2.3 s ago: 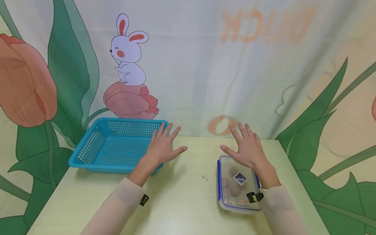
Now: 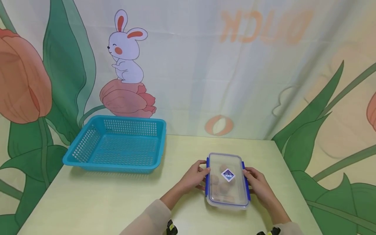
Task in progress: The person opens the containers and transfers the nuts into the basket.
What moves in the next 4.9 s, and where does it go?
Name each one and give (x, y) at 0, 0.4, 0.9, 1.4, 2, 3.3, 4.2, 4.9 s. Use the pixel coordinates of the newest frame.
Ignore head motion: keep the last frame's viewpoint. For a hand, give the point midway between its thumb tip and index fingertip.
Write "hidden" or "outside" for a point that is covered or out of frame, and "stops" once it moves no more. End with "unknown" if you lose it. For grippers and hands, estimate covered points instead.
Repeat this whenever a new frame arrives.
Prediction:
clear plastic container with blue latches: (227, 184) (213, 176) (210, 175) stops
clear lid with blue rim: (227, 179) (213, 171) (211, 170) stops
left hand: (207, 161) (195, 155) (193, 156) (191, 158) (190, 156) (194, 155) stops
right hand: (238, 164) (225, 158) (222, 159) (222, 159) (221, 159) (222, 159) (223, 161) (227, 158)

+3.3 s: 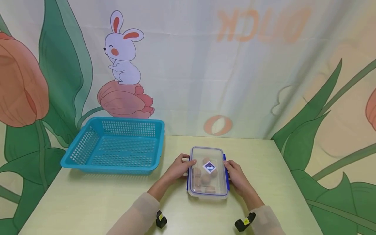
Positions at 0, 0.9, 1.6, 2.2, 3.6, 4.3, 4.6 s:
clear lid with blue rim: (209, 170) (209, 170) (209, 170) (207, 170) (208, 159) (215, 146) (222, 139)
left hand: (193, 156) (192, 156) (192, 155) (192, 158) (192, 150) (196, 137) (200, 132)
right hand: (221, 159) (222, 161) (226, 158) (220, 166) (222, 155) (232, 146) (238, 141)

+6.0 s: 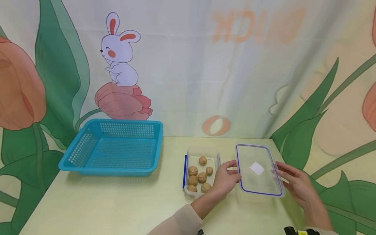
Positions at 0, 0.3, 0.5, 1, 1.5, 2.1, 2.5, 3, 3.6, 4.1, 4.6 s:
clear lid with blue rim: (258, 169) (262, 173) (261, 177) (258, 181) stops
left hand: (235, 164) (240, 169) (239, 172) (236, 178) (236, 178) (244, 177) (229, 169) (202, 152) (202, 152) (205, 155) (204, 157)
right hand: (269, 162) (270, 167) (268, 170) (267, 175) (267, 174) (266, 167) (245, 158) (221, 155) (217, 164) stops

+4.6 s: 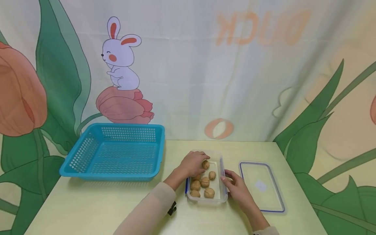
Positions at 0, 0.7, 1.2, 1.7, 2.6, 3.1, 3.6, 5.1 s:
walnut: (206, 164) (206, 167) (207, 161) (192, 151) (153, 146) (153, 149) (153, 150) (136, 167)
left hand: (207, 160) (205, 162) (207, 158) (193, 149) (157, 144) (157, 146) (157, 146) (201, 158)

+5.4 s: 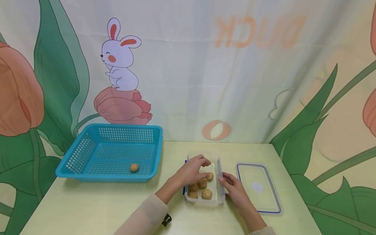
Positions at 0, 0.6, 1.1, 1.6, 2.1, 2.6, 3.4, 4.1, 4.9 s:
small walnut: (210, 176) (210, 176) (209, 176) (210, 172) (202, 164) (177, 152) (147, 148) (146, 152) (149, 162)
left hand: (208, 165) (211, 169) (209, 170) (210, 167) (203, 161) (180, 151) (151, 145) (151, 149) (151, 149)

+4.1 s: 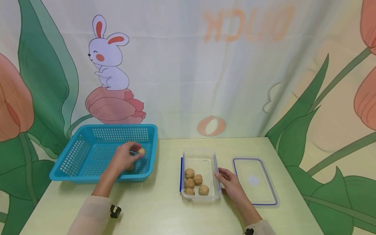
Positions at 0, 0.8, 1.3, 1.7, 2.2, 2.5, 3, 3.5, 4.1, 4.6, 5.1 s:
small walnut: (142, 151) (145, 161) stops
walnut: (198, 179) (198, 179) (198, 179) (198, 179) (198, 179) (198, 179) (198, 179) (198, 179) (199, 176) (197, 166) (176, 153)
left hand: (146, 148) (146, 147) (157, 142) (178, 146) (195, 159) (199, 165) (201, 170) (200, 173) (201, 171) (197, 162) (178, 152)

